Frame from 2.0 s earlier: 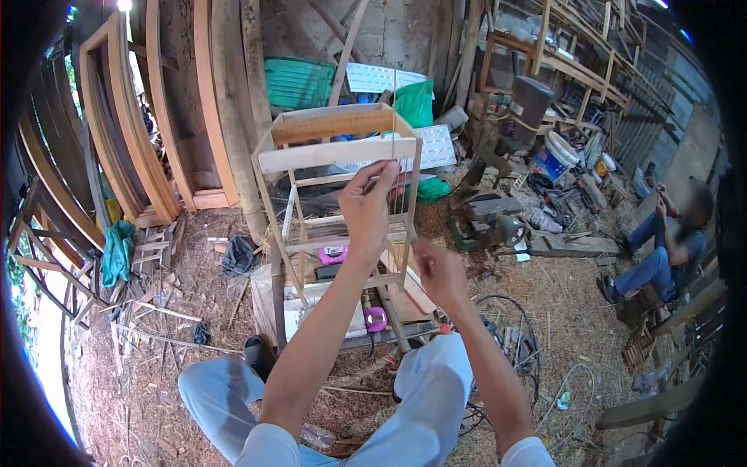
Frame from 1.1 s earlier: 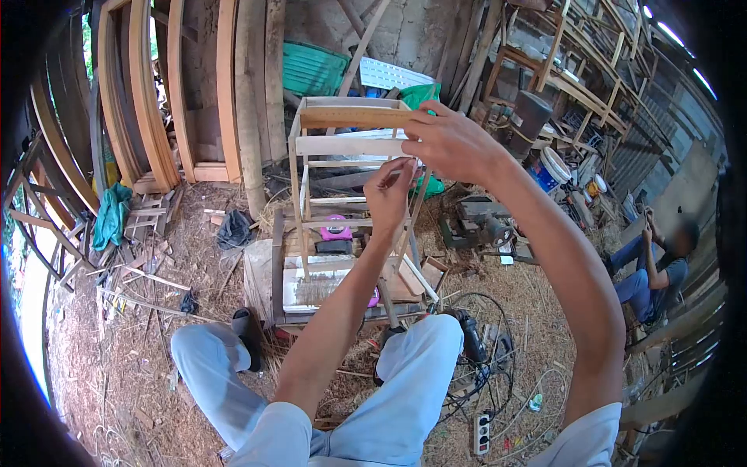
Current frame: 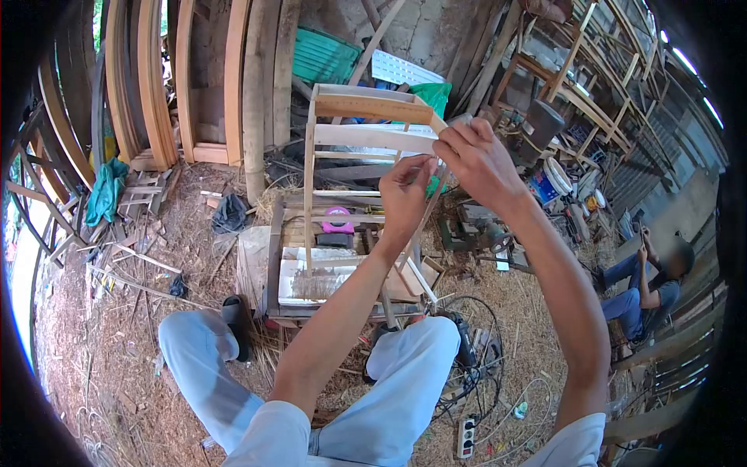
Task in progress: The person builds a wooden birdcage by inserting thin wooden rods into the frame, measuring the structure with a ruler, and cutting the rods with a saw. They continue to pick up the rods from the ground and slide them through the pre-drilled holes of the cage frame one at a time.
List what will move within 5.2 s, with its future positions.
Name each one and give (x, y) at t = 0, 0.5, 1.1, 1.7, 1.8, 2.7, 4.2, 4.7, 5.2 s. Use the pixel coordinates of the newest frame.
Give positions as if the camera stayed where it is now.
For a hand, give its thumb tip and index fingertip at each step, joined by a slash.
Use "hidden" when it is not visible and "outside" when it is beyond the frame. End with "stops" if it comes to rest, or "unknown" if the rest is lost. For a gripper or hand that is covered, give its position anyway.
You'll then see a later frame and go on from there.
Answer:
wooden birdcage frame: (368, 177) (372, 182) (374, 181) (380, 180) (378, 178) (360, 133) (349, 216) stops
thin wooden rod: (430, 179) (432, 185) (437, 192) (440, 211) hidden hidden (331, 215) (333, 199) (330, 198)
left hand: (431, 160)/(433, 156) (437, 170)/(434, 163) (446, 174)/(449, 163) (458, 175)/(455, 168) (458, 172)/(455, 165) (364, 30)/(357, 29) (209, 237)/(220, 225) stops
right hand: (448, 159)/(447, 151) (453, 161)/(454, 159) (466, 182)/(464, 166) (455, 191)/(449, 189) (468, 207)/(467, 200) (450, 129)/(445, 108) (242, 246)/(240, 244) (247, 228)/(243, 230) (244, 225)/(242, 227)

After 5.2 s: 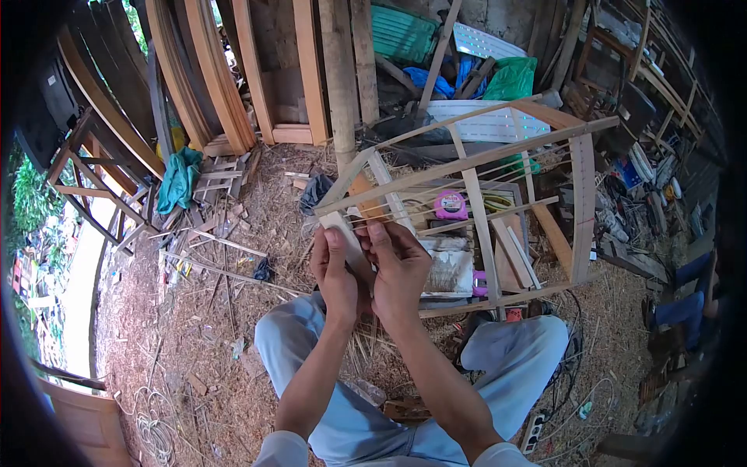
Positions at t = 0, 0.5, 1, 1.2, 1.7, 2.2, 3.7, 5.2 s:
wooden birdcage frame: (469, 204) (478, 212) (474, 201) (466, 197) (479, 204) (475, 197) (457, 143) (451, 171)
thin wooden rod: (476, 193) (483, 203) (483, 194) (476, 184) (499, 189) (497, 185) (554, 199) (512, 212)
left hand: (327, 229)/(340, 219) (345, 232)/(353, 217) (340, 226)/(350, 217) (336, 221)/(345, 206) (358, 212)/(364, 199) (357, 213)/(366, 200) (586, 129)/(575, 116) (493, 252)/(501, 244)
right hand: (374, 222)/(368, 224) (377, 226)/(379, 230) (370, 225)/(372, 228) (376, 220)/(378, 210) (405, 205)/(399, 208) (403, 199)/(400, 194) (510, 236)/(512, 227) (514, 253)/(518, 244)

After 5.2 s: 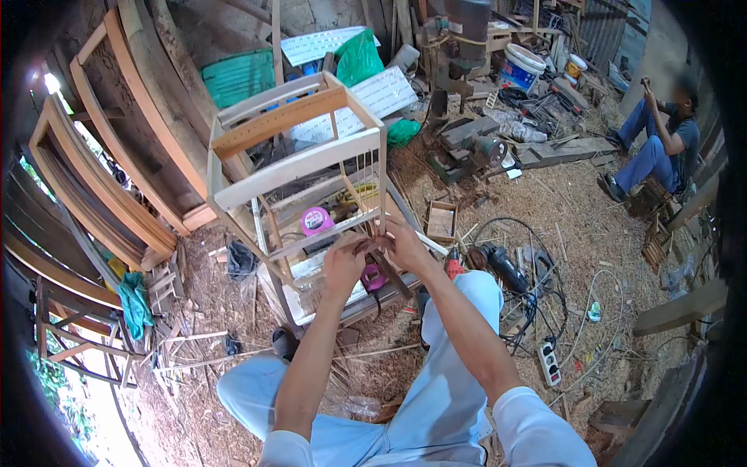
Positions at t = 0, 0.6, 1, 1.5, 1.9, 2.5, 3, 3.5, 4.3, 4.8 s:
thin wooden rod: hidden hidden hidden hidden hidden hidden hidden (302, 333) (291, 326) (260, 316)
left hand: (362, 246)/(366, 235) (361, 244)/(357, 237) (358, 157)/(348, 120) (359, 162)/(349, 132) (349, 150)/(339, 112) (264, 355)/(267, 349) (315, 346)/(314, 346) (318, 342)/(317, 341) (305, 341)/(306, 339) (258, 320)/(253, 317)
right hand: (382, 236)/(379, 227) (383, 238)/(379, 227) (381, 239)/(375, 225) (382, 235)/(377, 227) (378, 241)/(375, 220) (295, 364)/(288, 359) (326, 343)/(323, 341) (320, 341)/(320, 338) (311, 336)/(312, 333) (284, 338)/(283, 335)

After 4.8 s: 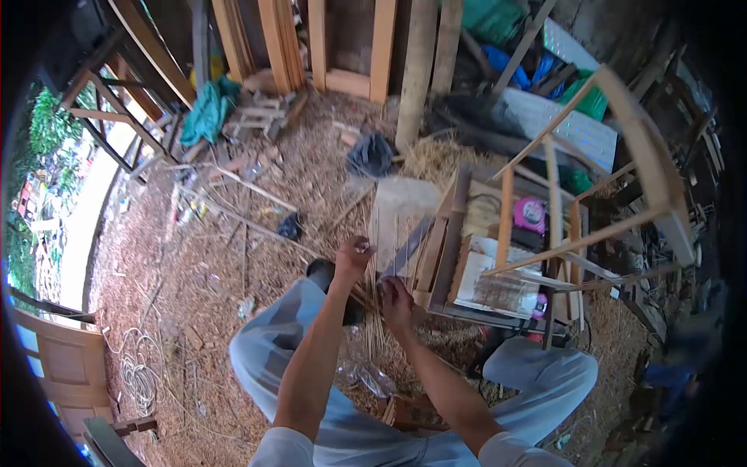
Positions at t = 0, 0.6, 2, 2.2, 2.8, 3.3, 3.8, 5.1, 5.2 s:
wooden birdcage frame: (578, 204) (578, 204) (578, 204) (578, 204) (578, 204) (578, 204) (578, 204) (578, 204) (556, 177)
thin wooden rod: (376, 239) (450, 161) (669, 282) (673, 270) (672, 273) (659, 261) (643, 234) (619, 214) (614, 203)
left hand: (372, 243)/(366, 233) (458, 142)/(451, 128) (608, 275)/(613, 264) (603, 274)/(608, 266) (603, 271)/(608, 267) (612, 273)/(611, 260) (619, 278)/(613, 265) (571, 284)/(574, 274) (567, 279)/(576, 271)
right hand: (385, 282)/(384, 277) (467, 328)/(459, 316) (635, 282)/(641, 276) (633, 280)/(638, 275) (635, 279)/(637, 275) (626, 272)/(628, 274) (597, 289)/(599, 284) (566, 296)/(571, 289) (576, 296)/(577, 291)

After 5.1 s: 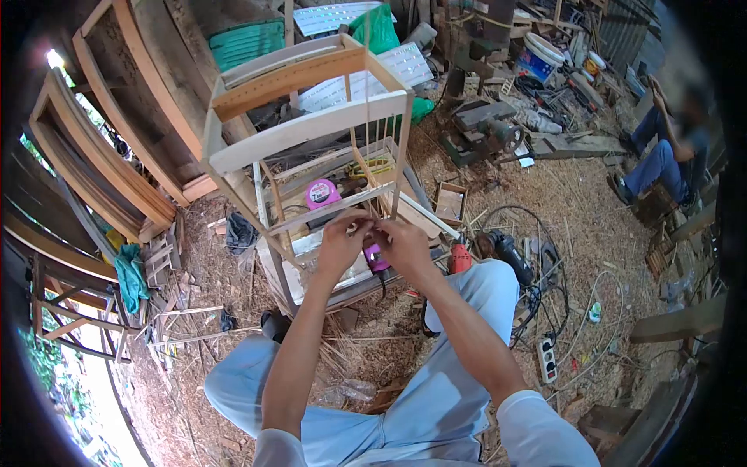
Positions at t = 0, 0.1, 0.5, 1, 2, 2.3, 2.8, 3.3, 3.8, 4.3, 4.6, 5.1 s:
wooden birdcage frame: (315, 152) (317, 151) (317, 147) (317, 149) (315, 149) (316, 148) (317, 148) (318, 148) (313, 149) (332, 153) (332, 145) (310, 146)
thin wooden rod: (366, 128) (353, 127) (336, 125) (339, 127) (339, 129) (341, 129) (342, 129) (342, 130) (347, 129) (340, 86) (342, 54) (301, 60)
left hand: (369, 223)/(366, 212) (366, 220)/(367, 208) (368, 218)/(369, 210) (368, 219)/(368, 213) (369, 220)/(371, 213) (372, 220)/(372, 212) (371, 219)/(373, 213) (373, 220)/(374, 214) (365, 226)/(370, 215) (334, 124)/(330, 95) (355, 120)/(348, 94) (330, 101)/(319, 84)
right hand: (376, 234)/(378, 224) (399, 222)/(401, 216) (411, 231)/(406, 222) (401, 229)/(395, 217) (402, 229)/(397, 218) (402, 230)/(397, 216) (400, 226)/(399, 218) (402, 231)/(397, 219) (397, 223)/(398, 216) (395, 207)/(397, 179) (388, 204)/(395, 168) (396, 219)/(409, 189)

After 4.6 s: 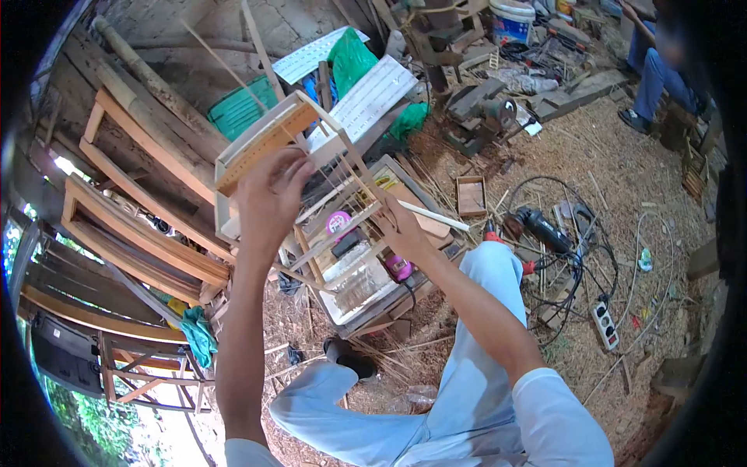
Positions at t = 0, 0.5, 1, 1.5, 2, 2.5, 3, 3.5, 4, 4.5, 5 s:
wooden birdcage frame: (306, 193) (295, 197) (232, 219) (228, 285) (246, 301) (261, 294) (269, 287) (270, 284) (263, 297) stops
thin wooden rod: (280, 126) (259, 138) (135, 208) (180, 288) (211, 299) (225, 299) (232, 302) (224, 310) stops
left hand: (309, 171)/(298, 153) (291, 162)/(280, 150) (132, 199)/(138, 200) (167, 295)/(172, 289) (199, 306)/(204, 310) (211, 310)/(213, 312) (218, 310)/(221, 312) (222, 306)/(227, 308) (222, 310)/(227, 310) (216, 321)/(228, 314) (224, 324)/(228, 313)
right hand: (383, 220)/(380, 187) (400, 230)/(403, 201) (353, 194)/(394, 150) (241, 180)/(274, 111) (233, 214)/(241, 144) (285, 210)/(298, 147) (313, 204)/(326, 149) (232, 306)/(224, 305) stops

